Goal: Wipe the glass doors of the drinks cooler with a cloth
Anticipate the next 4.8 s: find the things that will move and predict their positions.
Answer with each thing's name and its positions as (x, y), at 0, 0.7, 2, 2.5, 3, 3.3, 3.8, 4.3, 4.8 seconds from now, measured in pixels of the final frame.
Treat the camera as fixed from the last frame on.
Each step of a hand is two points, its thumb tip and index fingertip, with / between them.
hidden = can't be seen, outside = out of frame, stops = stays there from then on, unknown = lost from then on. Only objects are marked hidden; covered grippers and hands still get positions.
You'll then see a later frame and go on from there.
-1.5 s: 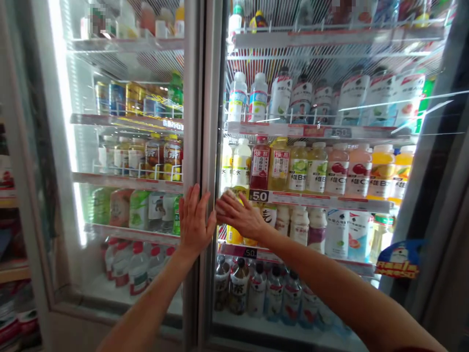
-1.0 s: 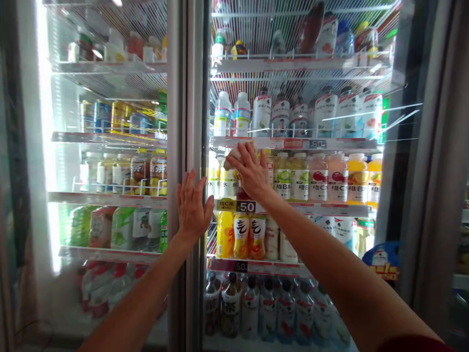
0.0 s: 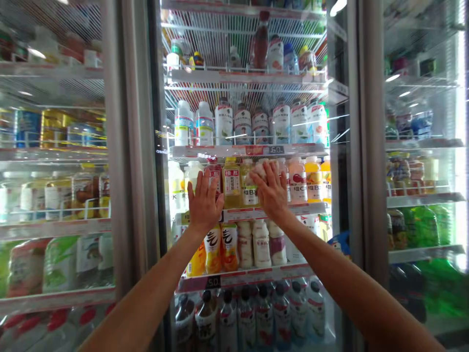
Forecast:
small beige cloth: (262, 172) (331, 185) (319, 148) (318, 151) (252, 148) (237, 137) (174, 138) (212, 209) (224, 205)
left hand: (222, 194)/(218, 176) (224, 195)/(221, 175) (213, 184)/(209, 164) (204, 177)/(198, 158) (186, 181)/(182, 162) (172, 182)/(169, 159) (132, 180)/(123, 154) (212, 184)/(210, 165) (235, 215)/(234, 201)
right hand: (260, 189)/(251, 177) (324, 196)/(326, 181) (314, 160)/(312, 144) (314, 161)/(316, 144) (251, 163)/(244, 143) (234, 153)/(226, 134) (182, 155)/(164, 139) (229, 184)/(219, 168) (269, 197)/(261, 182)

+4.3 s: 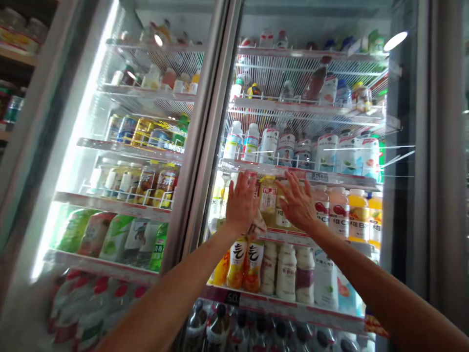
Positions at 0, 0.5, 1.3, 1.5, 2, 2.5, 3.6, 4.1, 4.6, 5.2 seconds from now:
small beige cloth: (256, 223) (265, 221) (261, 183) (305, 213) (314, 205) (349, 220) (374, 211) (366, 249) (334, 300) (280, 279)
left hand: (259, 199)/(261, 181) (275, 233)/(275, 219) (269, 196)/(269, 178) (313, 223)/(319, 208) (315, 216)/(323, 202) (357, 232)/(368, 220) (385, 235)/(396, 227) (371, 271)/(387, 266) (342, 317)/(357, 316) (281, 294)/(298, 295)
right hand: (273, 201)/(267, 185) (310, 223)/(305, 206) (347, 223)/(349, 208) (347, 224)/(350, 207) (349, 226)/(356, 208) (398, 238)/(408, 218) (436, 257)/(445, 234) (421, 262)/(429, 240) (389, 297)/(392, 273) (335, 308)/(336, 283)

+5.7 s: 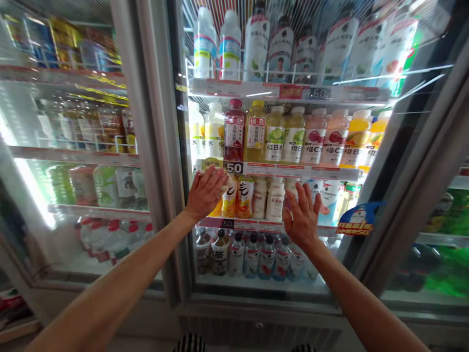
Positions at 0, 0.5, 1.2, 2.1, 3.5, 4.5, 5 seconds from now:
small beige cloth: (217, 180) (196, 199) (222, 184) (201, 153) (244, 122) (307, 108) (357, 134)
left hand: (221, 197)/(229, 183) (208, 212)/(208, 198) (228, 194)/(232, 181) (221, 166)/(216, 147) (248, 132)/(256, 111) (314, 127)/(325, 105) (360, 139)/(376, 130)

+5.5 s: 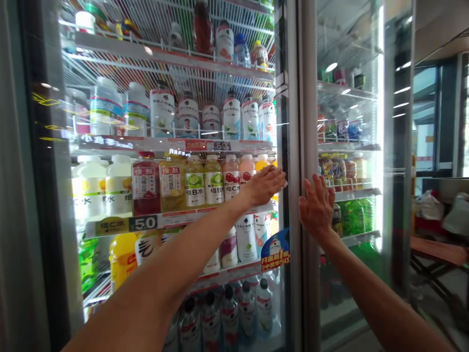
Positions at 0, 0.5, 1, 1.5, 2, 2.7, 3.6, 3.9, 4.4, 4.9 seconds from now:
small beige cloth: (273, 180) (267, 192) (269, 254) (256, 284) (230, 251) (186, 281) (114, 244) (106, 281) (52, 254) (74, 211)
left hand: (279, 185)/(287, 180) (273, 213)/(284, 206) (270, 269)/(279, 263) (261, 294)/(271, 290) (234, 266)/(248, 260) (187, 291)/(204, 286) (120, 267)/(135, 251) (106, 298)/(126, 285) (67, 273)/(73, 249) (88, 227)/(95, 203)
right hand: (302, 198)/(306, 180) (309, 203)/(313, 184) (293, 226)/(294, 206) (285, 240)/(283, 220) (270, 243)/(268, 223) (227, 257)/(219, 239) (187, 268)/(171, 252) (175, 270)/(156, 254) (168, 269)/(149, 251) (162, 265)/(145, 248)

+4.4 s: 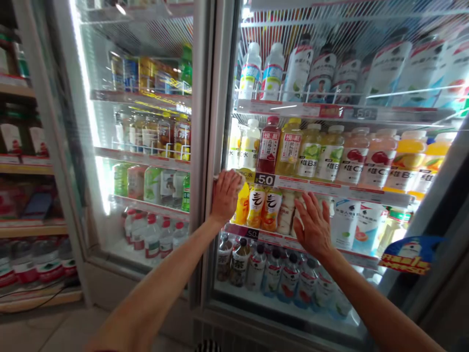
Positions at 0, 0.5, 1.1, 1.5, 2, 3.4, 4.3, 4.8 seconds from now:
small beige cloth: (230, 181) (243, 156) (262, 163) (337, 144) (380, 169) (350, 146) (388, 117) (327, 112)
left hand: (235, 195)/(240, 182) (250, 170)/(253, 154) (255, 185)/(244, 161) (243, 185)/(239, 165) (246, 184)/(241, 164) (247, 184)/(243, 164) (242, 165)/(235, 144) (237, 167)/(232, 147)
right hand: (296, 219)/(296, 200) (293, 215)/(293, 197) (248, 180)/(246, 160) (313, 157)/(319, 139) (356, 176)/(369, 156) (339, 166)/(336, 148) (373, 126)/(387, 101) (313, 132)/(313, 112)

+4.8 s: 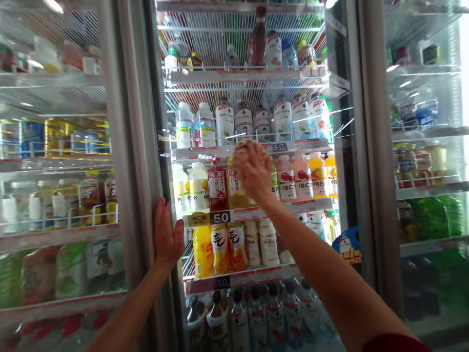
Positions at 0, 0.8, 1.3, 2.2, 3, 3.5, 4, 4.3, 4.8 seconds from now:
small beige cloth: (248, 154) (333, 157) (311, 159) (271, 188) (256, 221) (238, 222) (272, 223) (301, 224) (288, 241)
left hand: (180, 221)/(170, 202) (189, 211)/(176, 194) (189, 212)/(176, 194) (190, 212)/(176, 194) (194, 226)/(180, 208) (199, 234)/(187, 216) (200, 235)/(189, 217) (240, 252)/(242, 234) (241, 251)/(242, 234)
right hand: (244, 171)/(238, 156) (322, 160)/(327, 146) (304, 170)/(304, 155) (262, 203)/(259, 189) (252, 239)/(244, 229) (231, 242)/(224, 231) (266, 235)/(262, 221) (294, 235)/(291, 221) (283, 257)/(276, 245)

